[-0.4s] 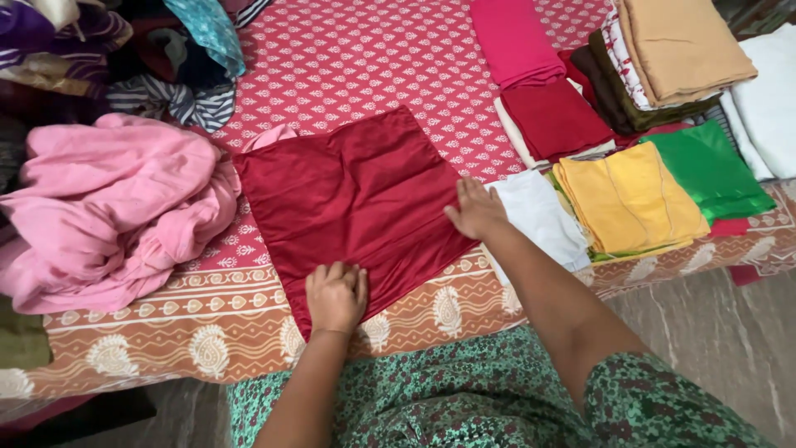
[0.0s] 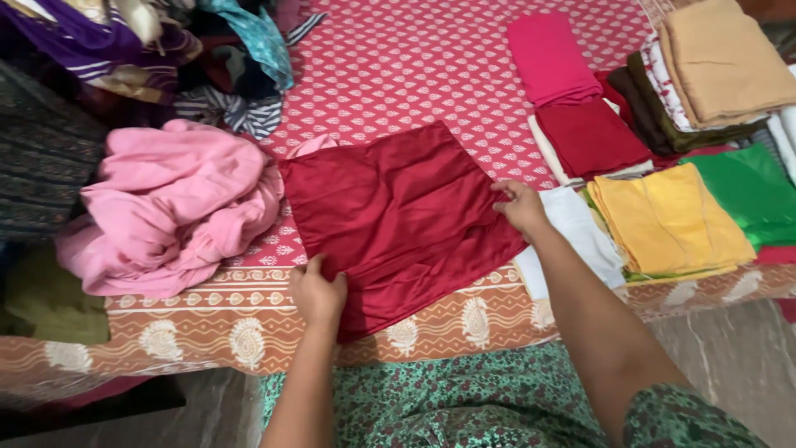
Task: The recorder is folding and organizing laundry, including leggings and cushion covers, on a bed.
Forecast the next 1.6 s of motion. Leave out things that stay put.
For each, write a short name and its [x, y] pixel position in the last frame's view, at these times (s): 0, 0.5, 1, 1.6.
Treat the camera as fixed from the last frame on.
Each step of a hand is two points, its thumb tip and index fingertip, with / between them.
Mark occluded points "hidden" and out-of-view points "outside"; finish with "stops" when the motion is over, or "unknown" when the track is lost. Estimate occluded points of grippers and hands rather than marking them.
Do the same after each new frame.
maroon patterned cushion cover: [396, 227] [365, 229] [361, 239] [374, 260]
left hand: [341, 273]/[320, 255] [304, 244]/[325, 258] [324, 260]/[316, 252] [313, 286]/[331, 256]
right hand: [492, 205]/[494, 182] [338, 284]/[319, 249] [401, 253]/[420, 230] [437, 266]/[394, 255]

